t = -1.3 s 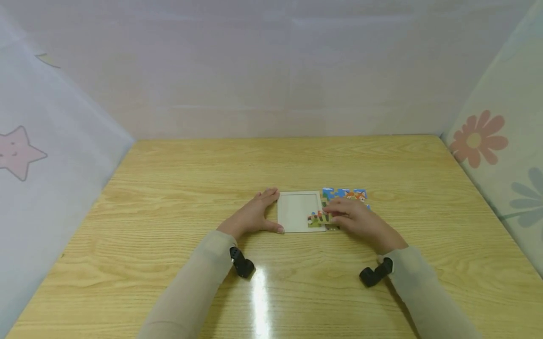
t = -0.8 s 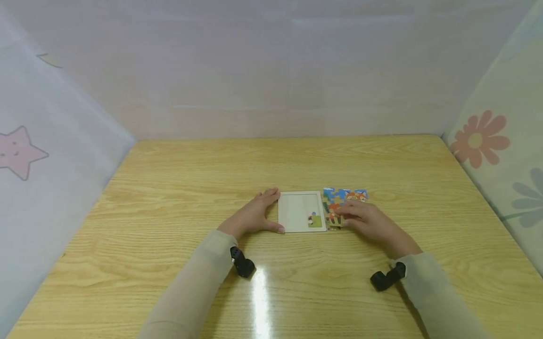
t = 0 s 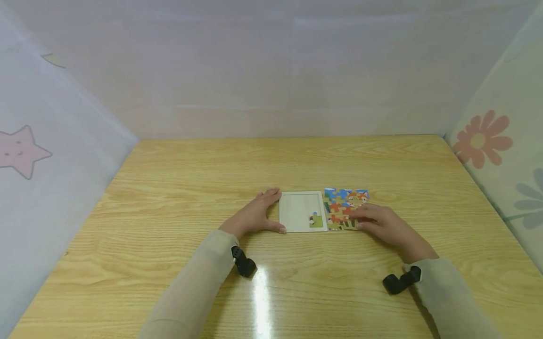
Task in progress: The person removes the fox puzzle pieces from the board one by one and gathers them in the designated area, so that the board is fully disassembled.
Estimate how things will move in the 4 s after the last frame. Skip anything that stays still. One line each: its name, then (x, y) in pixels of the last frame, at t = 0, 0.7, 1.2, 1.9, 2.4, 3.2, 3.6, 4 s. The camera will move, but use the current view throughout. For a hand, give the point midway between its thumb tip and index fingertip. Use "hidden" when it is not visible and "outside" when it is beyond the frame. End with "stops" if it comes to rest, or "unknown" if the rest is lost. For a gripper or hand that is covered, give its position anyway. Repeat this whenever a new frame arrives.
right hand: (347, 221) (350, 224) (349, 224) (347, 220) (335, 203) (306, 220) stops

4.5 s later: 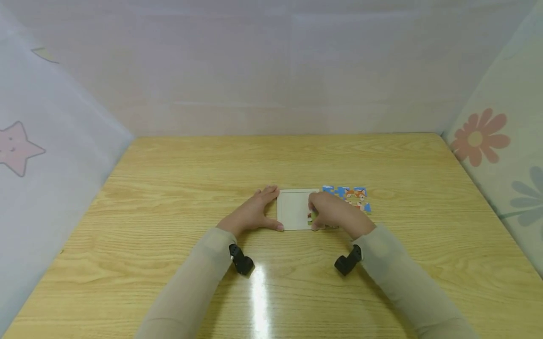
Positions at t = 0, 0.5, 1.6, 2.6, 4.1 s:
green corner puzzle piece with fox tail tip: (313, 218) (314, 216) (319, 214) (362, 211) (368, 226)
right hand: (304, 220) (304, 220) (309, 215) (351, 211) (361, 227)

